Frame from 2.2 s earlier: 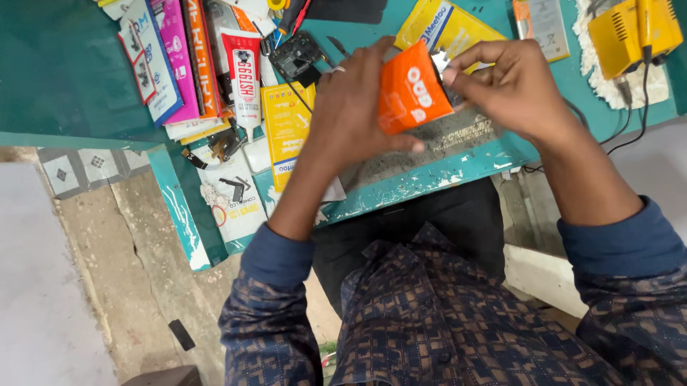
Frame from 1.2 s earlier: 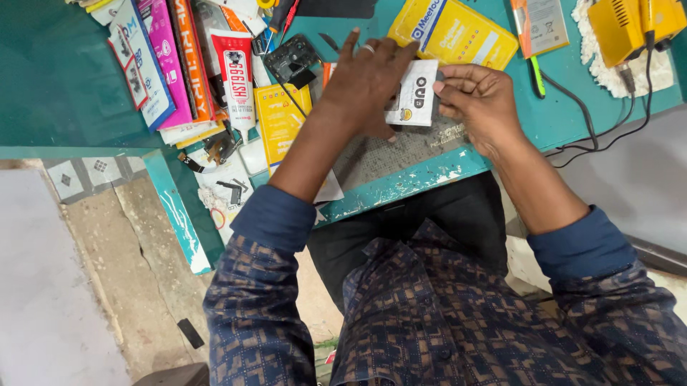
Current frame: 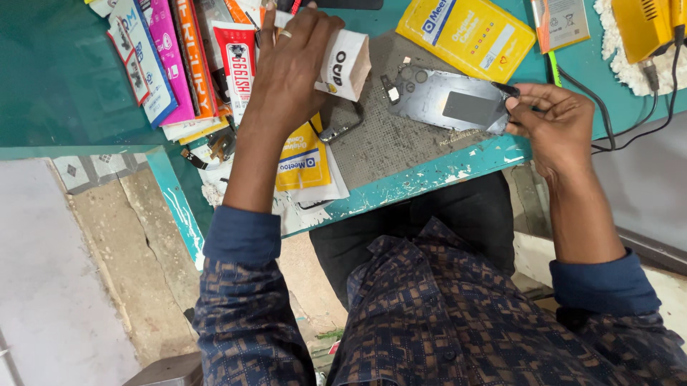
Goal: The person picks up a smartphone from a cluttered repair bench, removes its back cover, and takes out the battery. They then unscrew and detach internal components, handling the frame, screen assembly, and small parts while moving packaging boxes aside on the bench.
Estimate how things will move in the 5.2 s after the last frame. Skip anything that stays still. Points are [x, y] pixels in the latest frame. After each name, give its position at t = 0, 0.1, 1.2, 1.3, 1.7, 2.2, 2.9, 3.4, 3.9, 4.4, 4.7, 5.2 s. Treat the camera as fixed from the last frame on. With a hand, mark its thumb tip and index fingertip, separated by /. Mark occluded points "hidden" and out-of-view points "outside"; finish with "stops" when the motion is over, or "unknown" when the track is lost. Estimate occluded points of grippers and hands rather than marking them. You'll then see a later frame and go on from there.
orange and white OUB packet: [317, 56] [318, 53] [278, 74] [280, 75] [282, 81] [321, 75] [338, 40] [323, 48] [257, 157] [236, 228] [241, 255] [273, 252]
dark glossy phone back cover: [451, 101] [450, 101] [447, 105] [447, 105] [444, 107] [437, 105] [401, 125] stops
left hand: [327, 81]/[337, 22] [327, 87]/[335, 24] [310, 96]/[290, 42] [307, 101]/[291, 43] [313, 108]/[295, 53] [329, 100]/[333, 41] [393, 60]/[405, 34] [352, 55]/[365, 32] [289, 176]/[230, 132] [274, 227]/[199, 208] [286, 244]/[202, 237] [320, 253]/[236, 232]
right hand: [507, 103]/[512, 90] [507, 101]/[512, 88] [494, 110]/[500, 94] [492, 111]/[498, 96] [485, 118]/[491, 99] [482, 96]/[494, 86] [416, 46]/[387, 42] [404, 66]/[389, 76] [405, 112]/[385, 109] [403, 114]/[392, 109] [388, 124]/[391, 118] [349, 130]/[352, 112]

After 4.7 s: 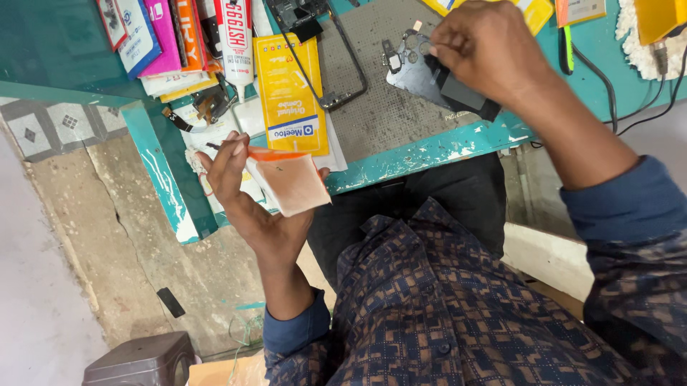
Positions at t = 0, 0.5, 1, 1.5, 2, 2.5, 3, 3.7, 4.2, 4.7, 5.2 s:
orange and white OUB packet: [282, 178] [323, 173] [319, 147] [312, 157] [318, 155] [315, 156] [320, 160] [329, 151] [349, 89] [324, 132] [316, 147]
small flex cable component: [392, 57] [396, 50] [410, 34] [417, 47] [406, 56] [401, 54] [376, 40] [357, 34] outside [399, 20] [371, 22]
left hand: [329, 172]/[243, 148] [370, 180]/[287, 141] [364, 162]/[298, 128] [348, 168]/[289, 138] [359, 163]/[296, 135] [355, 164]/[293, 138] [358, 166]/[296, 139] [364, 158]/[304, 129] [375, 106]/[317, 56] [366, 132]/[297, 103] [358, 151]/[289, 126]
right hand: [436, 51]/[440, 43] [389, 57]/[396, 35] [400, 48]/[402, 36] [412, 58]/[401, 43] [395, 68]/[400, 52] [394, 61]/[397, 50] [368, 60]/[366, 46] [364, 50]/[355, 35] [394, 24]/outside [391, 24]/[395, 16] [400, 42]/[411, 15]

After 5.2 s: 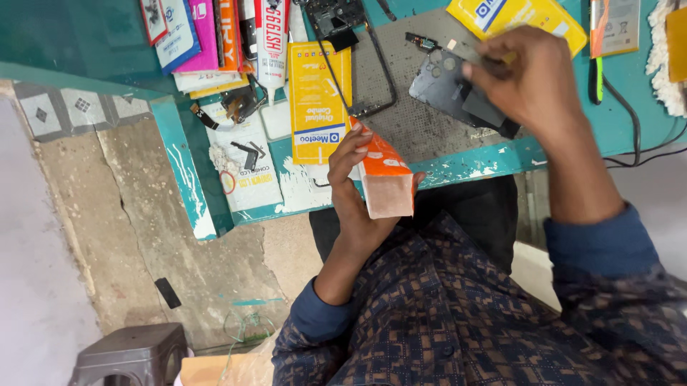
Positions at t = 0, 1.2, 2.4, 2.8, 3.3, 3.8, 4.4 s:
orange and white OUB packet: [383, 172] [389, 186] [399, 195] [408, 194] [413, 142] [396, 131] [384, 85]
dark glossy phone back cover: [464, 94] [468, 110] [467, 139] [459, 129] [459, 129] [466, 118] [554, 107]
tiny pale chip: [452, 44] [452, 44] [452, 44] [460, 74] [474, 122] hidden hidden
left hand: [421, 177]/[364, 151] [426, 189]/[371, 168] [435, 197]/[380, 180] [435, 201]/[391, 177] [436, 152]/[399, 111] [432, 138]/[380, 95] [399, 118]/[422, 39]
right hand: [466, 71]/[480, 47] [478, 74]/[478, 72] [502, 130]/[513, 114] [476, 72]/[476, 65] [486, 111]/[488, 106] [479, 149]/[515, 100] [597, 117]/[628, 96]

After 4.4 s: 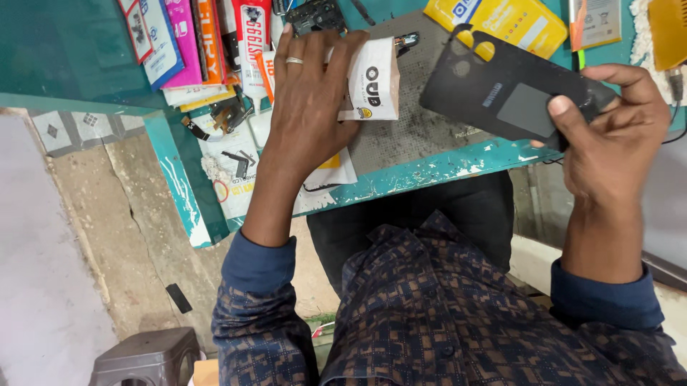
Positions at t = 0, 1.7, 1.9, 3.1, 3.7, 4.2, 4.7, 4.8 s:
yellow Meetoo packet: [499, 18] [499, 18] [499, 18] [466, 29] [404, 63] [363, 117] [326, 112] [336, 112]
opened smartphone screen assembly: hidden hidden hidden hidden hidden [418, 102] [450, 57] [457, 56]
left hand: [355, 112]/[361, 30] [321, 112]/[228, 67] [334, 135]/[288, 93] [403, 165]/[391, 143] [427, 85]/[388, 43] [377, 161]/[373, 70] [346, 149]/[331, 67] [351, 149]/[339, 69]

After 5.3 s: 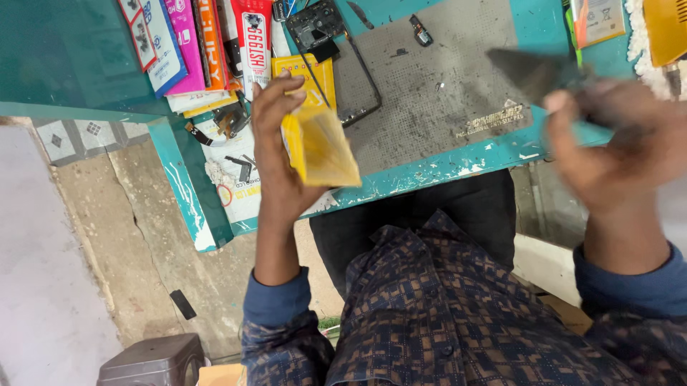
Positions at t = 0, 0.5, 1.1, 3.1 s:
yellow Meetoo packet: [313, 137] [313, 175] [358, 147] [480, 15]
opened smartphone screen assembly: [569, 88] [465, 108] [470, 114] [470, 114]
left hand: [349, 142]/[298, 94] [364, 156]/[305, 137] [374, 136]/[361, 94] [410, 46]/[402, 42]
right hand: [536, 111]/[572, 100] [439, 157]/[437, 141] [459, 138]/[462, 127] [530, 3]/[549, 4]

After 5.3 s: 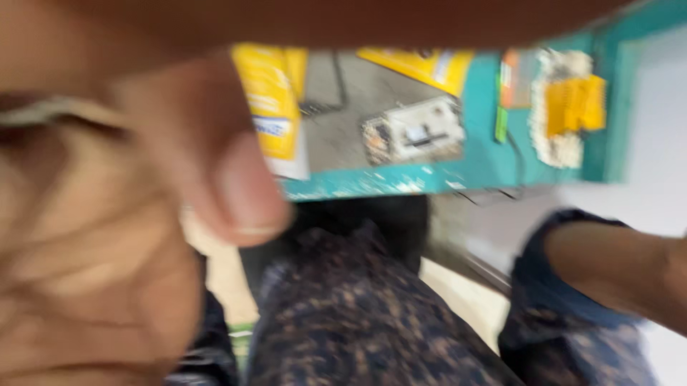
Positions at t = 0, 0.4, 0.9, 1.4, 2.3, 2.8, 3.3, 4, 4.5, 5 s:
opened smartphone screen assembly: [413, 130] [413, 130] [413, 130] [413, 130] [413, 130] [413, 130] [410, 139] [397, 143] [385, 108] [382, 150]
left hand: [226, 165]/[230, 143] [232, 195]/[244, 170] [165, 169]/[195, 154] outside/[204, 335] [283, 177]/[286, 180] [261, 220]/[256, 229] [388, 182]/[379, 133] [379, 169]/[368, 112] [389, 145]/[348, 76] [391, 142]/[392, 110]

